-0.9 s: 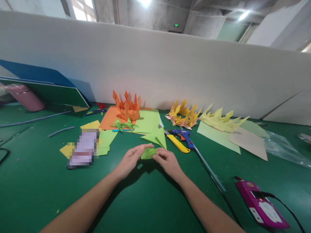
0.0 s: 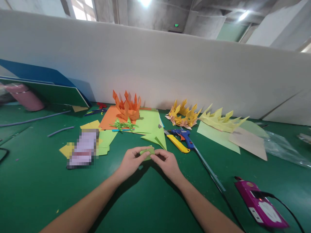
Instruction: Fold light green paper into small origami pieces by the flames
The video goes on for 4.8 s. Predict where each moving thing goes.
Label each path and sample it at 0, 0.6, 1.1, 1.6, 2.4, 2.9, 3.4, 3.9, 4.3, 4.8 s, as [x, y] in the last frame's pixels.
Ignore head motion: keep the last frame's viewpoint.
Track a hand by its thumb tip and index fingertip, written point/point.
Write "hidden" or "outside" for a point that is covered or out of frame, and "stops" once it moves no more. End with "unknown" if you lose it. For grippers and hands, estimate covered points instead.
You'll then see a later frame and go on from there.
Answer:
small folded light green paper: [148, 153] [150, 157] [150, 159] [150, 160] [148, 153] stops
left hand: [151, 153]/[152, 149] [152, 156]/[149, 152] [154, 157]/[149, 155] [154, 158]/[150, 155] [147, 148]/[144, 150] [147, 148]/[144, 151] [145, 147]/[143, 150] [147, 148]/[144, 151] [147, 147]/[143, 151] [145, 146]/[141, 150]
right hand: [150, 156]/[152, 159] [154, 152]/[155, 154] [155, 152]/[156, 157] [154, 152]/[156, 158] [151, 157]/[155, 152] [153, 154]/[154, 154] [154, 154]/[154, 153] [156, 153]/[158, 156] [149, 156]/[151, 158] [146, 158]/[148, 160]

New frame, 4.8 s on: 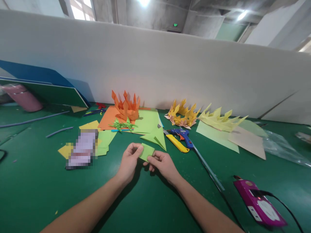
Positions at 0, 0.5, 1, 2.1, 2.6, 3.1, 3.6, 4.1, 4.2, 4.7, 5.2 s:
small folded light green paper: [147, 153] [144, 152] [148, 150] [144, 153] [147, 155] [147, 158] [150, 149] [150, 150] [153, 146] [150, 148] [150, 148]
left hand: [144, 146]/[140, 150] [144, 145]/[142, 150] [146, 146]/[143, 152] [141, 145]/[138, 150] [143, 148]/[142, 150] [147, 152]/[146, 152] [150, 156]/[147, 150] [150, 157]/[147, 150] [146, 153]/[143, 147] [151, 156]/[146, 151] [152, 156]/[146, 150]
right hand: [146, 158]/[147, 160] [147, 158]/[149, 158] [153, 154]/[153, 162] [144, 160]/[149, 170] [146, 158]/[151, 162] [145, 161]/[151, 165] [150, 154]/[153, 160] [151, 152]/[154, 160] [154, 150]/[157, 158] [151, 152]/[155, 159] [151, 153]/[154, 158]

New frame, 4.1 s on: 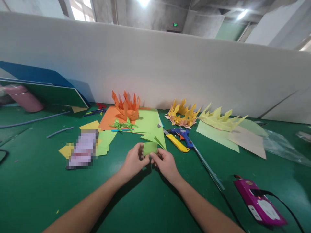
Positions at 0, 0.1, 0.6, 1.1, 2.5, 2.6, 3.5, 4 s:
left hand: [150, 157]/[147, 150] [146, 153]/[143, 147] [151, 156]/[146, 151] [152, 156]/[146, 150] [147, 156]/[145, 150] [147, 156]/[146, 151] [147, 150]/[145, 154] [148, 150]/[145, 151]
right hand: [151, 152]/[154, 160] [154, 150]/[157, 158] [151, 152]/[155, 159] [151, 153]/[154, 158] [149, 158]/[151, 153] [150, 158]/[151, 152] [153, 151]/[156, 154] [153, 150]/[156, 153]

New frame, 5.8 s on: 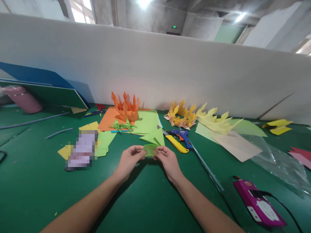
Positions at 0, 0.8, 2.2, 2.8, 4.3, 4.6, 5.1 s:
small folded light green paper: [150, 151] [145, 153] [143, 153] [142, 149] [150, 148] [151, 147] [149, 149]
left hand: [148, 152]/[144, 150] [151, 156]/[148, 154] [149, 157]/[149, 158] [150, 152]/[149, 151] [154, 157]/[149, 152] [153, 155]/[145, 151] [150, 152]/[146, 150]
right hand: [154, 150]/[156, 150] [151, 152]/[152, 153] [151, 162]/[152, 165] [149, 157]/[151, 158] [154, 151]/[158, 155] stops

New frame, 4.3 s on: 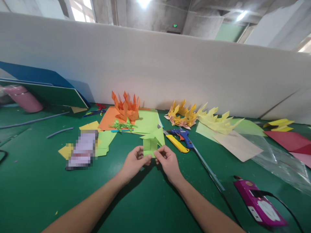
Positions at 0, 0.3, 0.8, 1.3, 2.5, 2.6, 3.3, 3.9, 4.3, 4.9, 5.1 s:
small folded light green paper: [150, 148] [152, 147] [149, 148] [150, 154] [149, 155] [148, 155] [151, 155] [150, 154] [152, 153] [150, 154] [150, 158]
left hand: [155, 156]/[149, 152] [153, 155]/[146, 151] [150, 152]/[146, 150] [151, 152]/[149, 151] [149, 151]/[146, 148] [149, 152]/[145, 147] [148, 151]/[147, 151] [148, 152]/[142, 147] [150, 152]/[147, 150] [150, 152]/[147, 153] [151, 155]/[149, 156]
right hand: [154, 151]/[158, 155] [154, 150]/[158, 154] [153, 152]/[157, 154] [153, 152]/[153, 152] [156, 152]/[150, 146] [155, 151]/[150, 146] [152, 154]/[154, 159] [152, 153]/[155, 158] [152, 153]/[154, 157] [150, 156]/[150, 153] [152, 154]/[150, 152]

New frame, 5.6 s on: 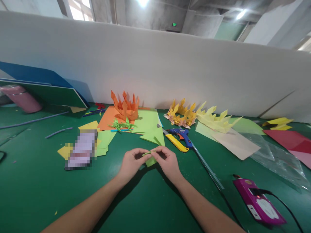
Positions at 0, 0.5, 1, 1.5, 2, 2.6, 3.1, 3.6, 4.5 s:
small folded light green paper: [151, 159] [150, 159] [150, 160] [147, 157] [147, 158] [147, 157] [145, 155] [146, 154] [149, 153]
left hand: [151, 155]/[149, 155] [151, 155]/[149, 155] [152, 156]/[148, 158] [149, 151]/[144, 154] [147, 151]/[145, 154] [149, 154]/[146, 154] [148, 151]/[143, 153] [150, 156]/[146, 155] [150, 155]/[143, 148]
right hand: [152, 153]/[152, 154] [152, 153]/[152, 155] [152, 155]/[153, 158] [151, 154]/[152, 157] [150, 154]/[152, 158] [150, 155]/[154, 161] [149, 155]/[153, 160] [153, 150]/[155, 154] [153, 152]/[155, 147]

